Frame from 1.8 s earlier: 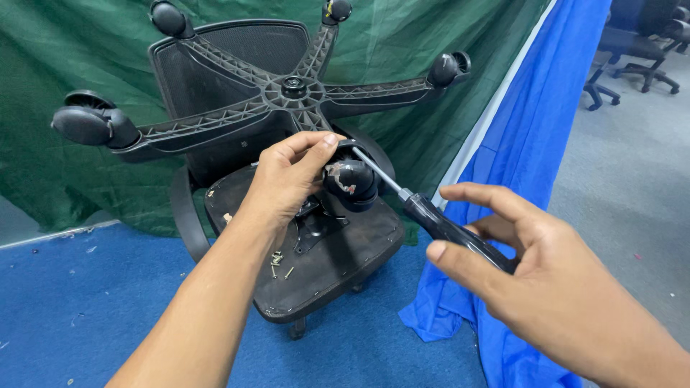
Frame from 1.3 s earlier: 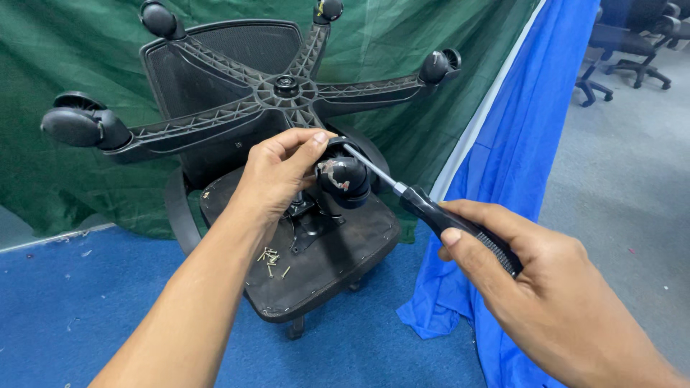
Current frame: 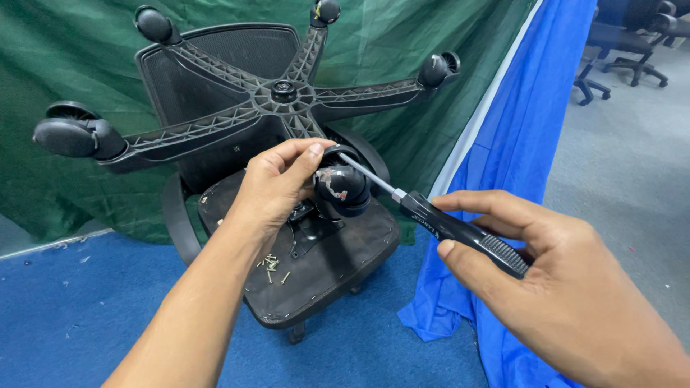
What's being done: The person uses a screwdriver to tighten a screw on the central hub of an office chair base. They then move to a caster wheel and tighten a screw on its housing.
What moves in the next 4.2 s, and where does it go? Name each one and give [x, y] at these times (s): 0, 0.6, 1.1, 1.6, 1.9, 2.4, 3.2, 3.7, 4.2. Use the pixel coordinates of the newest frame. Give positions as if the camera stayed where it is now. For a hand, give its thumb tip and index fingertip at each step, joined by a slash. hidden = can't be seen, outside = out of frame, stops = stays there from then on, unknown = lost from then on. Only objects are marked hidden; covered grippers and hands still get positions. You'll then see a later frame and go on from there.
black-handled screwdriver: [431, 218] [445, 215] [441, 215] [435, 221] [439, 214] [461, 204] [425, 214] [439, 208] [436, 210]
left hand: [320, 146]/[336, 148] [320, 146]/[337, 148] [328, 138]/[342, 152] [330, 142]/[340, 150] [326, 142]/[339, 148] [328, 134]/[345, 154] [326, 138]/[348, 151] stops
right hand: [451, 257]/[442, 215] [471, 257]/[467, 214] [451, 258]/[448, 205] [444, 276]/[448, 203] [462, 242]/[445, 206] [489, 243]/[474, 195] [448, 248]/[438, 209] [464, 238]/[454, 198] [463, 237]/[447, 203]

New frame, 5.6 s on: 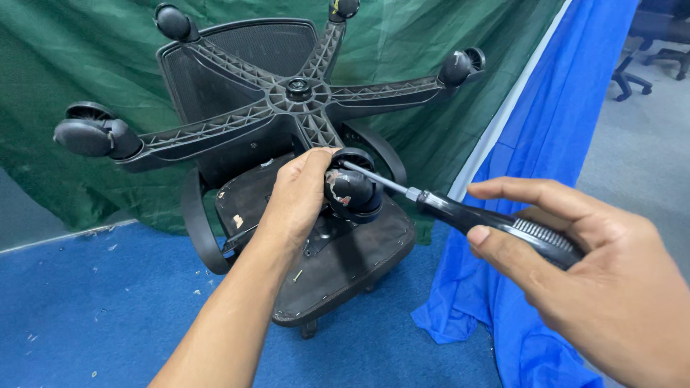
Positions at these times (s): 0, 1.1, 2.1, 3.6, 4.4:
black-handled screwdriver: [453, 212] [465, 205] [459, 210] [447, 223] [443, 235]
right hand: [483, 243]/[483, 204] [491, 234]/[490, 196] [502, 254]/[497, 219] [481, 262]/[473, 220] [459, 279]/[453, 223]

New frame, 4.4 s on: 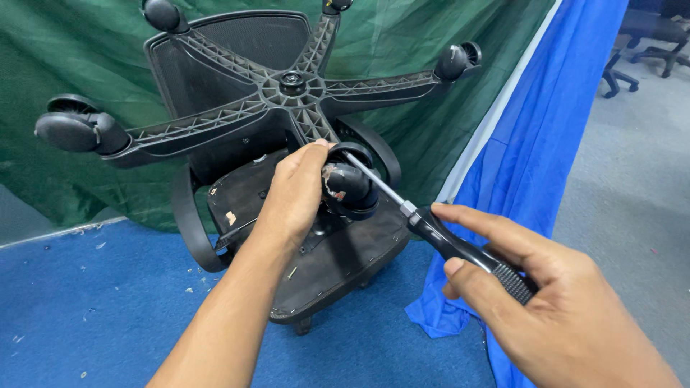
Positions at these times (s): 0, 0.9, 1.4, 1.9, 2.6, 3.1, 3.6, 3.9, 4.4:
black-handled screwdriver: [437, 233] [446, 218] [442, 230] [434, 223] [436, 222] [458, 225] [448, 219] [440, 225] [436, 219]
left hand: [322, 138]/[352, 152] [330, 135]/[350, 164] [329, 138]/[350, 172] [321, 138]/[347, 166] [318, 140]/[344, 168] [318, 142]/[348, 163] stops
right hand: [453, 277]/[447, 221] [475, 267]/[475, 213] [453, 284]/[466, 218] [458, 259]/[464, 227] [468, 264]/[465, 221] [481, 264]/[486, 219] [467, 269]/[477, 205] [455, 261]/[455, 214] [464, 265]/[467, 213]

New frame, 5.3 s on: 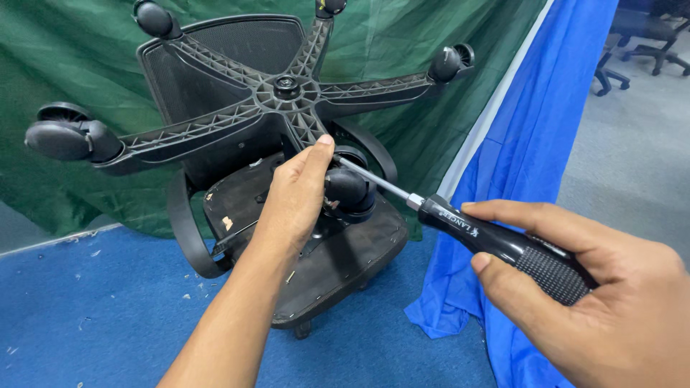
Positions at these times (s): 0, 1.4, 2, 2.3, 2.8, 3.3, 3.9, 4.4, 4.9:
black-handled screwdriver: [453, 222] [436, 227] [456, 225] [437, 224] [427, 229] [430, 228] [452, 231] [426, 236] [426, 241]
right hand: [480, 264]/[476, 212] [468, 285]/[464, 220] [488, 262]/[490, 221] [465, 270]/[468, 221] [454, 265]/[449, 225] [451, 287]/[447, 222] [481, 284]/[476, 221] [440, 288]/[442, 226] [425, 299]/[439, 244]

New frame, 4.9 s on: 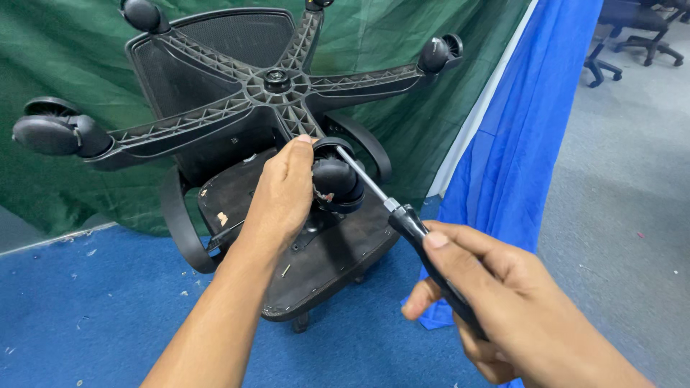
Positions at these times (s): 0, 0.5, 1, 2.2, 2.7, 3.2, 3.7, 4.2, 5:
black-handled screwdriver: [413, 232] [421, 220] [422, 224] [416, 227] [412, 235] [419, 235] [420, 228] [420, 229] [432, 227]
left hand: [303, 139]/[329, 161] [302, 135]/[326, 162] [300, 136]/[331, 155] [304, 133]/[335, 151] [311, 133]/[343, 145] stops
right hand: [413, 288]/[427, 234] [440, 265]/[440, 228] [438, 282]/[439, 216] [419, 295]/[434, 227] [416, 293]/[431, 224] [421, 290]/[419, 241] [435, 286]/[442, 231] [424, 285]/[435, 224] [441, 274]/[437, 227]

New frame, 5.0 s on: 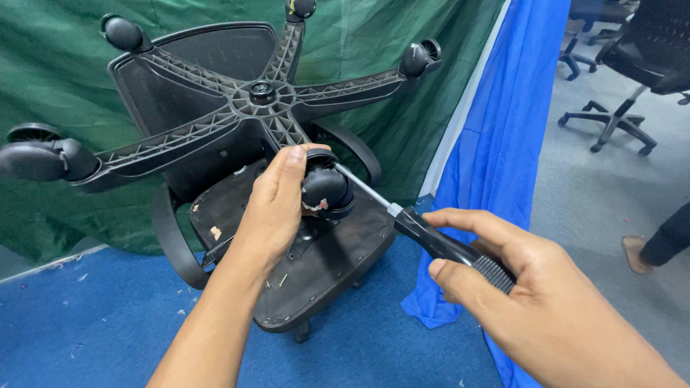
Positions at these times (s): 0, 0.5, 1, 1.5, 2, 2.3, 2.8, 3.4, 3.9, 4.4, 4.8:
black-handled screwdriver: [420, 232] [407, 235] [404, 241] [409, 236] [430, 236] [438, 226] [456, 197] [446, 156] [451, 160] [478, 172] [448, 166]
five-arm chair base with casters: [262, 100] [263, 104] [262, 101] [259, 101] [263, 100] [272, 95] [297, 98] [274, 96] [263, 102] [269, 102] [298, 99]
left hand: [298, 151]/[329, 155] [293, 138]/[328, 159] [309, 143]/[332, 162] [306, 146]/[331, 164] [285, 152]/[298, 160] [317, 176]/[290, 191] [347, 177]/[288, 184] [312, 182]/[310, 180] [369, 203]/[333, 170] [383, 194]/[332, 154] [379, 177]/[339, 159]
right hand: [431, 276]/[425, 231] [417, 308]/[423, 229] [417, 290]/[412, 240] [433, 273]/[424, 239] [458, 284]/[454, 235] [470, 272]/[462, 221] [491, 225]/[470, 188] [497, 174]/[462, 145] [498, 179]/[470, 154] [540, 195]/[502, 162] [491, 178]/[462, 156]

